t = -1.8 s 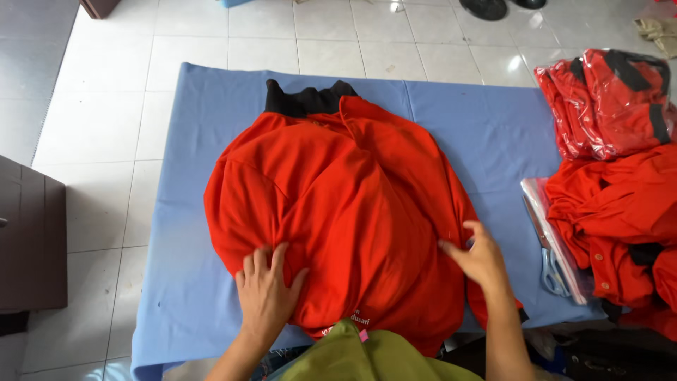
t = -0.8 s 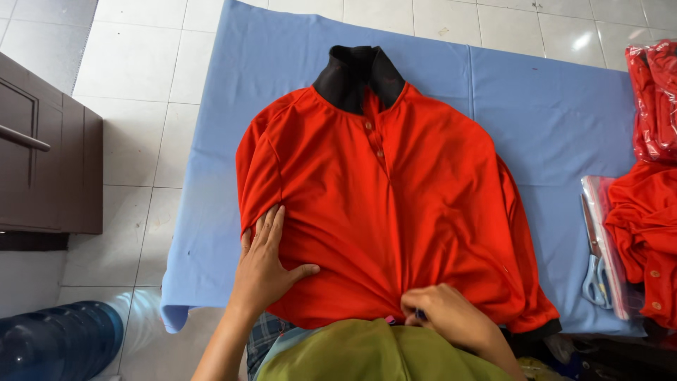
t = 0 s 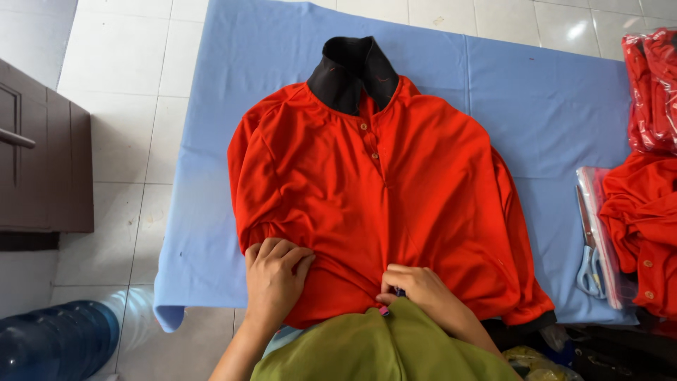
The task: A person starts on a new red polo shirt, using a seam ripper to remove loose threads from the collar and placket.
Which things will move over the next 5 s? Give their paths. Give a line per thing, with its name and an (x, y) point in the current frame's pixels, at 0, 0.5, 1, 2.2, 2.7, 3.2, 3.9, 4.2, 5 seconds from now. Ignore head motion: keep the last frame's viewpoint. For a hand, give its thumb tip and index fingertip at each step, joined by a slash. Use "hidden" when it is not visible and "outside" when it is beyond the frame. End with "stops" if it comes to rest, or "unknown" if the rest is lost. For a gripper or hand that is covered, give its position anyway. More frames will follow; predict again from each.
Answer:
red polo shirt with black collar: (372, 206) (369, 207) (373, 209) (373, 209) (373, 209) (375, 188) (375, 185) (376, 182) (379, 179)
small dark thread snips: (399, 291) (397, 303) (462, 217) (445, 213) (407, 136) (404, 148) (400, 161) (398, 159) (418, 153)
left hand: (312, 259)/(310, 262) (196, 303)/(202, 299) (119, 321)/(111, 327) (121, 336)/(126, 334) (365, 168)/(370, 151) (377, 152)/(375, 156) (380, 149)/(378, 154) (381, 151)/(377, 156) (335, 118)/(340, 121)
right hand: (377, 300)/(393, 305) (389, 323)/(393, 319) (512, 198)/(474, 197) (446, 228)/(439, 213) (402, 146)/(398, 142) (410, 154)/(403, 158) (393, 169)/(403, 168) (391, 167)/(401, 167) (397, 157)/(416, 156)

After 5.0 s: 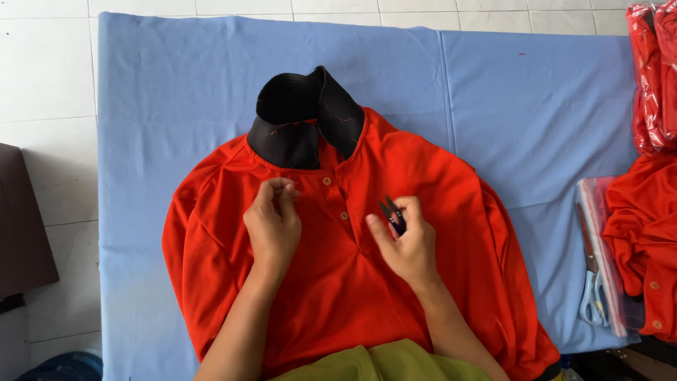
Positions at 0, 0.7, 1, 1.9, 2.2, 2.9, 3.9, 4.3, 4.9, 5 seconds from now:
red polo shirt with black collar: (347, 257) (347, 257) (347, 257) (354, 247) (352, 247) (352, 246) (355, 246) (354, 249) stops
small dark thread snips: (395, 216) (399, 220) (395, 178) (397, 165) (396, 166) (356, 168) (395, 148) stops
left hand: (287, 191)/(293, 194) (48, 240)/outside (323, 199)/(320, 180) (351, 157)/(343, 151) (348, 158)/(343, 164) (338, 153)/(339, 159) (349, 123)/(343, 117) (332, 112)/(333, 120) (34, 302)/outside (86, 262)/(52, 265)
right hand: (370, 223)/(392, 218) (384, 221)/(393, 231) (386, 183)/(371, 192) (383, 167)/(373, 175) (383, 168)/(373, 175) (352, 179)/(363, 185) (386, 154)/(381, 164) (387, 153)/(383, 165) (388, 156)/(390, 171) (387, 157)/(389, 171)

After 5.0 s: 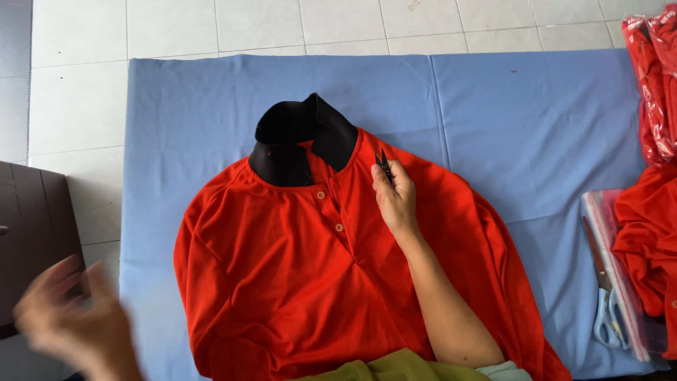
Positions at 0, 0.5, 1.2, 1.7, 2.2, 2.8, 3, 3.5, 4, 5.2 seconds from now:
small dark thread snips: (385, 168) (385, 174) (345, 195) (346, 189) (388, 182) (377, 185) (421, 181) (429, 184) (436, 180) (424, 203)
left hand: (104, 271)/(76, 273) (339, 195)/(335, 198) (329, 190)/(326, 199) (327, 188)/(326, 197) (201, 205)/(199, 220) (340, 231)/(328, 200) (362, 246)/(352, 227) (371, 251)/(364, 239) (393, 221)/(393, 219) (378, 202)/(384, 206)
right hand: (377, 173)/(379, 187) (378, 178)/(375, 190) (341, 207)/(352, 206) (343, 197)/(353, 204) (393, 171)/(374, 178) (362, 191)/(358, 183) (399, 193)/(394, 186) (406, 192)/(397, 186) (407, 197)/(406, 187) (401, 215)/(403, 208)

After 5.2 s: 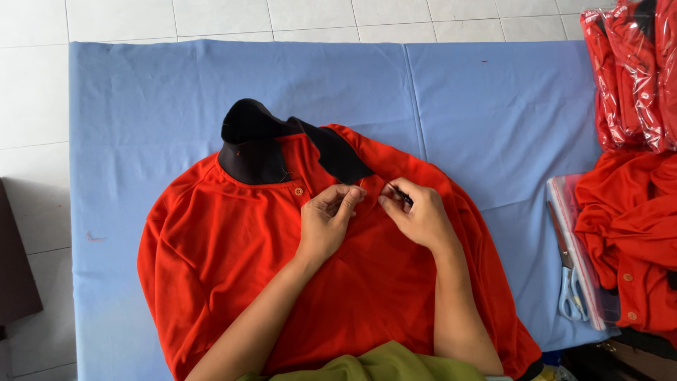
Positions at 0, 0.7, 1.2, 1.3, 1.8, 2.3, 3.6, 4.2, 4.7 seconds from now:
small dark thread snips: (403, 196) (386, 195) (395, 206) (393, 206) (402, 205) (395, 205) (362, 224) (389, 220) (366, 196)
left hand: (357, 196)/(364, 200) (369, 211)/(371, 215) (356, 205)/(362, 210) (353, 200)/(360, 206) (348, 237)/(348, 237) (355, 231)/(351, 232) (352, 230)/(349, 235) (233, 195)/(249, 213) (47, 227)/(41, 217)
right hand: (381, 208)/(383, 201) (384, 207)/(390, 203) (379, 211)/(385, 214) (375, 212)/(384, 216) (383, 212)/(385, 214) (378, 210)/(382, 214) (367, 237)/(369, 241) (372, 228)/(383, 234) (358, 200)/(368, 173)

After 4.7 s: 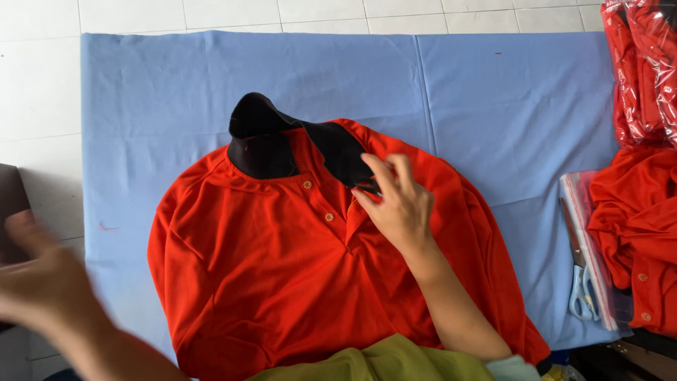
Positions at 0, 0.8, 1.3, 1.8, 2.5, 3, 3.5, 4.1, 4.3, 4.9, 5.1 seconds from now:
small dark thread snips: (370, 188) (424, 149) (424, 154) (441, 162) (390, 190) (389, 189) (395, 185) (393, 183) (395, 183) (389, 185) (388, 185)
left hand: (54, 213)/(48, 202) (381, 227)/(372, 222) (371, 187)/(375, 187) (377, 186)/(376, 185) (379, 185)/(376, 189) (375, 186)/(375, 188) (380, 190)/(380, 192) (373, 181)/(373, 183) (382, 182)/(377, 181) (371, 184)/(372, 187) (369, 181)/(372, 185)
right hand: (362, 192)/(372, 164) (402, 153)/(400, 154) (402, 158)/(399, 154) (417, 168)/(427, 168) (385, 198)/(394, 199) (386, 200)/(396, 201) (388, 191)/(400, 193) (387, 192)/(398, 195) stops

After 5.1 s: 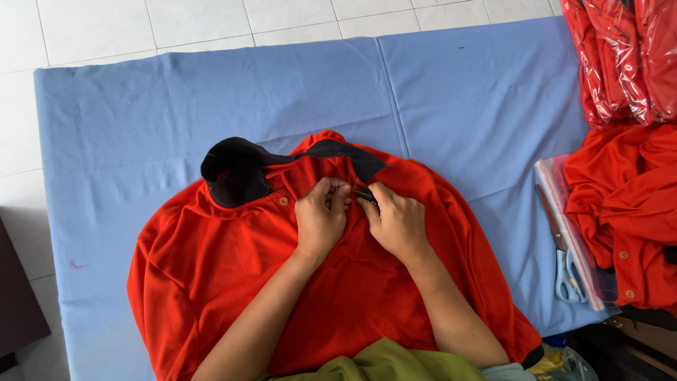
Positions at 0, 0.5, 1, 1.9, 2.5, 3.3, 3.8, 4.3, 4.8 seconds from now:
small dark thread snips: (364, 194) (366, 190) (362, 193) (358, 204) (357, 200) (385, 189) (388, 190) (367, 193) (364, 192)
right hand: (363, 204)/(373, 204) (361, 199)/(372, 203) (361, 202)/(370, 205) (356, 217)/(365, 214) (354, 210)/(362, 214) (370, 197)/(370, 194) (372, 198)/(372, 192) (369, 208)/(376, 204) (369, 206)/(374, 203)

